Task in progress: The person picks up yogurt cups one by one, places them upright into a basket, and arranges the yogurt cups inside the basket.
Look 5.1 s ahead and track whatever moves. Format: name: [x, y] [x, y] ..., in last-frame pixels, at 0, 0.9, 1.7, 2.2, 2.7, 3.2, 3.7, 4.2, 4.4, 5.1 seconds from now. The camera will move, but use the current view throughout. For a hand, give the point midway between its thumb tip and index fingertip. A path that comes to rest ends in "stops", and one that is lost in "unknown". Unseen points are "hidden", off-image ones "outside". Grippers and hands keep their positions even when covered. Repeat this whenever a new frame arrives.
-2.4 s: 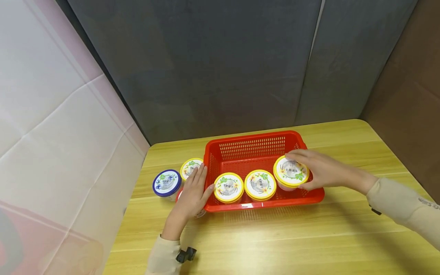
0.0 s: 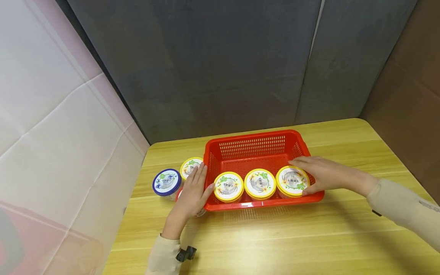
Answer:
red-lidded yogurt cup: [196, 209] [196, 209] [194, 197] [194, 198] [189, 197] [183, 191] [179, 181] [179, 177] [182, 173] [200, 158]
right hand: [285, 177] [294, 175] [294, 175] unknown

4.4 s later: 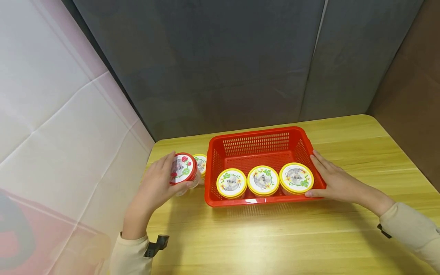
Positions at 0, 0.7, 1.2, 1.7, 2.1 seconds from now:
red-lidded yogurt cup: [184, 170] [202, 154] [211, 147] [218, 145] hidden
left hand: [174, 168] [194, 154] [203, 147] [212, 144] unknown

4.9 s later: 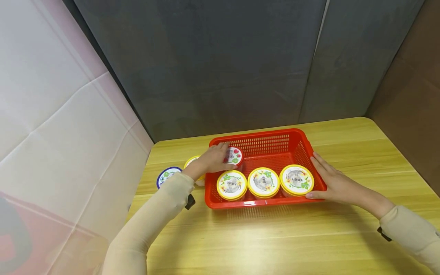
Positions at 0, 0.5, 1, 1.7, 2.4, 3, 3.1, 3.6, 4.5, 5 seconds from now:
yellow-lidded yogurt cup: [192, 163] [192, 163] [192, 163] [192, 163] [198, 167] [197, 167] [197, 166] [195, 162] [191, 152] [187, 144]
left hand: [223, 155] [211, 142] [189, 141] [184, 162] [187, 167] [187, 165] [187, 165] [184, 161] [178, 151] [176, 142]

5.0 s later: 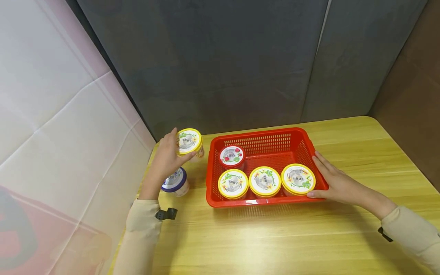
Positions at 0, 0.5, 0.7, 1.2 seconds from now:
yellow-lidded yogurt cup: [188, 143] [196, 138] [204, 135] hidden
left hand: [177, 141] [185, 137] [194, 134] unknown

